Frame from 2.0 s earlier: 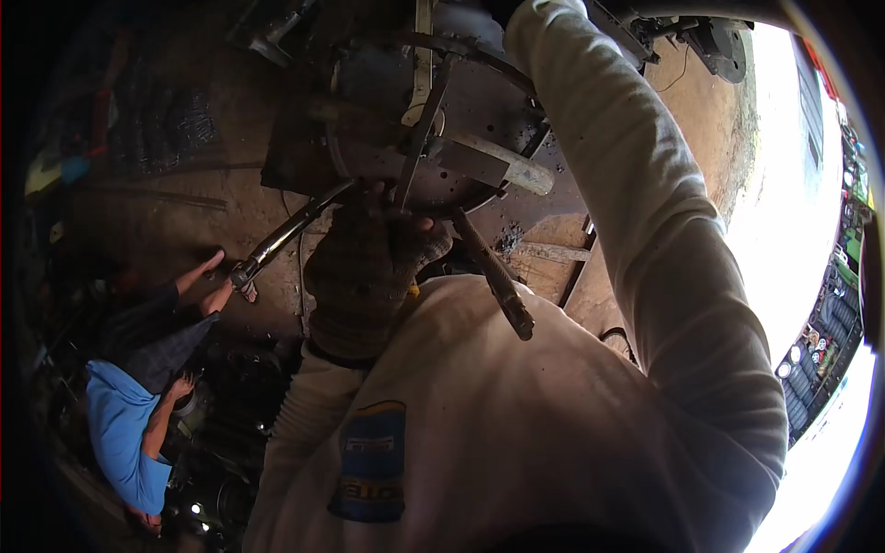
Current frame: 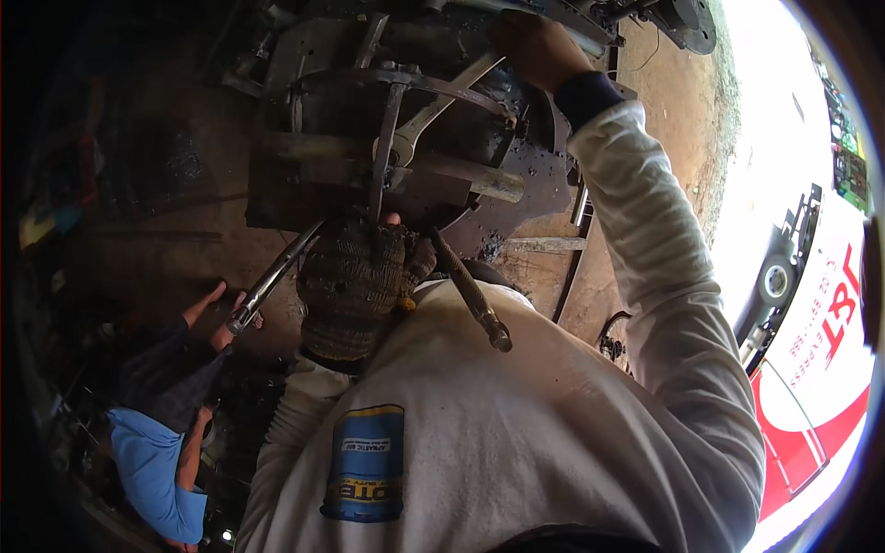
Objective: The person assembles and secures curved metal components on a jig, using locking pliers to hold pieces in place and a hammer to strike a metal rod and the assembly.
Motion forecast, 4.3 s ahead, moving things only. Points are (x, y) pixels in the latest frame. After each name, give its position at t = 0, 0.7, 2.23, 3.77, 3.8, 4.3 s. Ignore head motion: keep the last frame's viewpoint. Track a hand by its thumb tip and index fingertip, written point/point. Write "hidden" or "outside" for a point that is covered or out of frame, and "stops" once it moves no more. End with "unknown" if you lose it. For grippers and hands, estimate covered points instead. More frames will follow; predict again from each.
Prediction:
steel open-end wrench: (445, 97) (462, 75) (443, 65) (525, 108) (525, 110) (541, 109)
left hand: (384, 232)/(375, 213) (392, 235)/(388, 210) (411, 239)/(375, 217) (333, 295)/(321, 277) (323, 296)/(311, 279) (237, 220)/(230, 206)
right hand: (504, 49)/(489, 33) (518, 28)/(517, 17) (457, 8)/(454, 1) (553, 134)/(562, 125) (548, 135)/(560, 125) (547, 196)/(562, 182)

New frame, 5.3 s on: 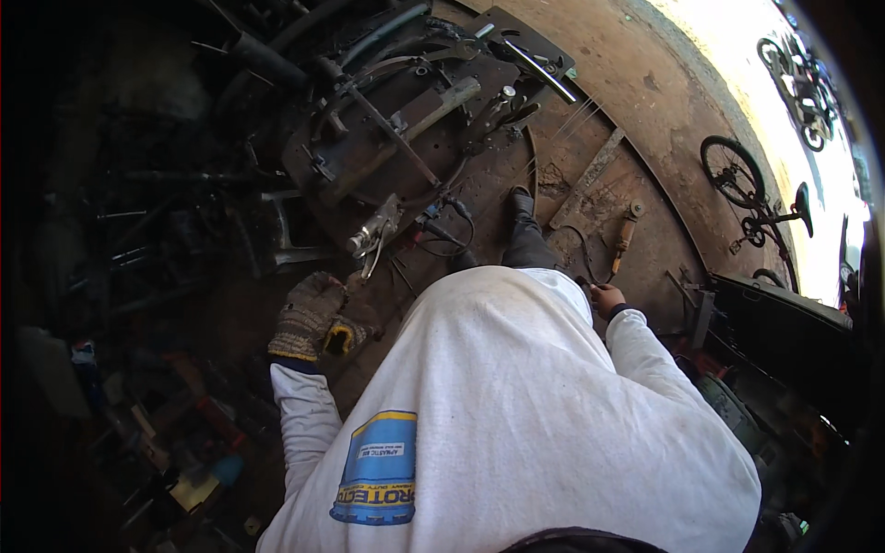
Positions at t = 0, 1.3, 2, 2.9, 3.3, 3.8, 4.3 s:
left hand: (338, 289)/(337, 288) (328, 191)/(314, 187) (287, 213)/(276, 201) (311, 169)/(307, 153) (304, 177)/(298, 161) (308, 192)/(296, 182) (266, 206)/(261, 197)
right hand: (588, 283)/(587, 288) (588, 229)/(591, 229) (585, 244)/(586, 248) (582, 246)/(584, 251) (568, 206)/(570, 211) (603, 229)/(608, 231) (583, 296)/(592, 296)

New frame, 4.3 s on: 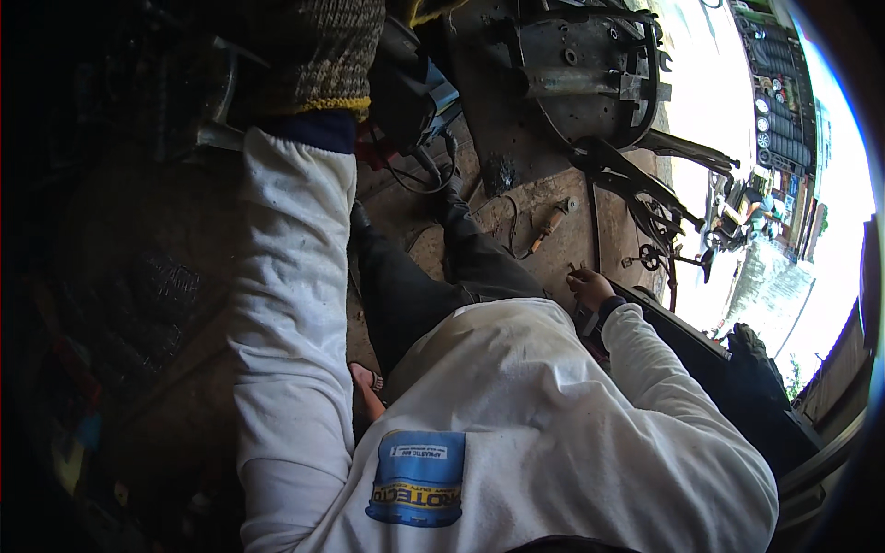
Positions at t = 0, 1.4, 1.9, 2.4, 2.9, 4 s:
left hand: (309, 31)/(301, 16) (396, 100)/(389, 77) (495, 51)/(490, 39) (509, 83)/(519, 64) (531, 42)/(532, 43) (502, 3)/outside
right hand: (567, 276)/(567, 277) (536, 258)/(533, 259) (507, 283)/(506, 284) (417, 310)/(415, 312) (401, 329)/(400, 332) (414, 310)/(414, 313)

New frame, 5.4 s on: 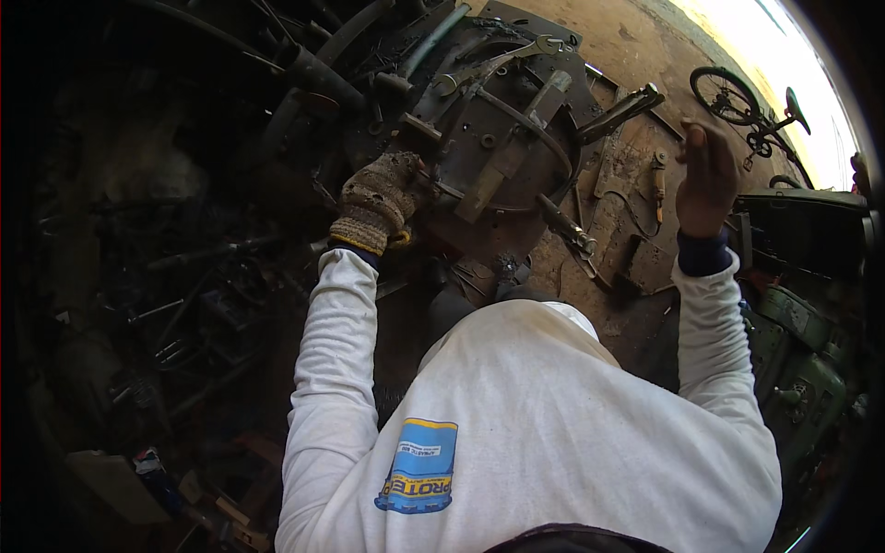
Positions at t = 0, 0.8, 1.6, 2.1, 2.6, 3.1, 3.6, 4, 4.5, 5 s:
metal hammer with pipe handle: hidden hidden (513, 229) (485, 269) (485, 231) (471, 228) (474, 219) (469, 232) (456, 270) (487, 215)
short metal rod: (445, 189) hidden (465, 190) stops
left hand: (428, 184)/(417, 163) (449, 191)/(440, 165) (445, 176)/(446, 162) stops
right hand: (686, 128)/(675, 119) (449, 44)/(436, 35) (534, 241)/(537, 211) (493, 291)/(507, 273) (497, 248)/(503, 229) (483, 233)/(492, 224) (496, 226)/(497, 215) (481, 236)/(490, 224) (477, 255)/(483, 245) (492, 244)/(499, 227)

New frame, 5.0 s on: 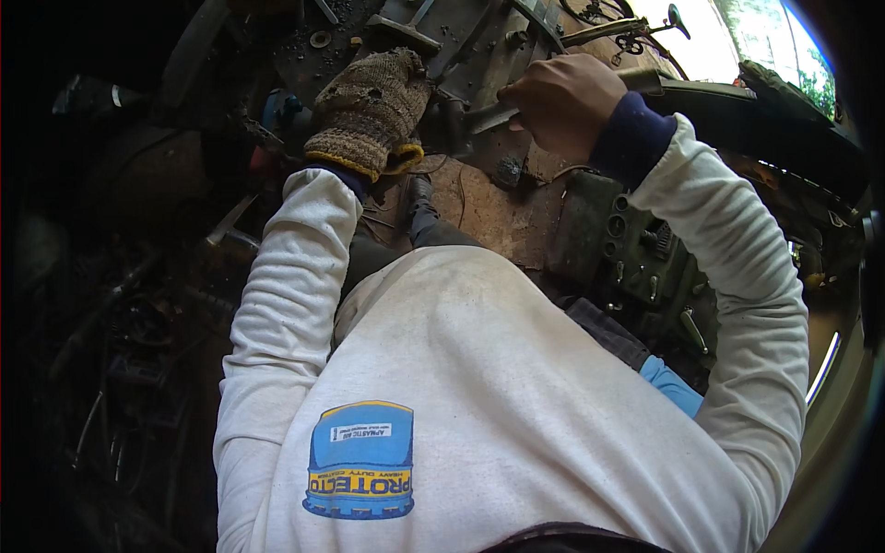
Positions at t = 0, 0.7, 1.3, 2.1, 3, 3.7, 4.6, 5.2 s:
metal hammer with pipe handle: (501, 115) (485, 169) (501, 124) (491, 142) (496, 120) (501, 228) (519, 250) (537, 228)
short metal rod: (448, 95) (453, 100) (455, 100) (453, 99) (447, 95) (442, 96) (447, 96) (429, 90)
left hand: (431, 80)/(420, 69) (434, 83)/(425, 70) (427, 85)/(417, 72) (423, 81)/(413, 69) (424, 80)/(413, 68) (417, 80)/(402, 69) (438, 104)/(429, 84) (416, 104)/(405, 89)
right hand: (515, 143)/(513, 125) (509, 169)/(507, 145) (522, 134)/(521, 120) (510, 148)/(517, 132) (523, 120)/(529, 111) (511, 242)/(519, 225) (523, 259)/(521, 250) (543, 237)/(542, 228)

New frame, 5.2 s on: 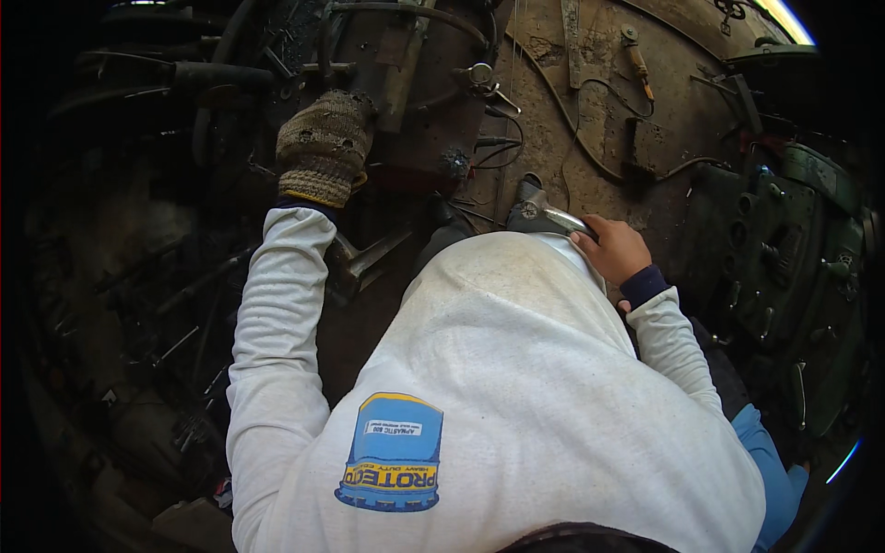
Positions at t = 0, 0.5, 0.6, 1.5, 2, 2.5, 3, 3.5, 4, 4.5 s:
metal hammer with pipe handle: (573, 224) (553, 229) (548, 227) (662, 143) (661, 86) (654, 96) (649, 52) outside outside outside
short metal rod: (367, 102) (354, 103) (354, 103) (357, 111) (351, 105) (346, 115) (348, 109) (348, 109) (348, 109) hidden
left hand: (364, 118)/(356, 107) (332, 128)/(321, 114) (335, 122)/(326, 109) (333, 119)/(323, 111) (354, 132)/(316, 122) (357, 138)/(319, 133) (344, 144)/(322, 137) (311, 22)/(304, 20) (327, 5)/(316, 4) outside
right hand: (575, 236)/(585, 224) (549, 242)/(563, 229) (545, 245)/(561, 232) (662, 143)/(656, 160) (655, 80)/(660, 100) (646, 92)/(654, 109) (648, 49)/(651, 68) outside outside outside

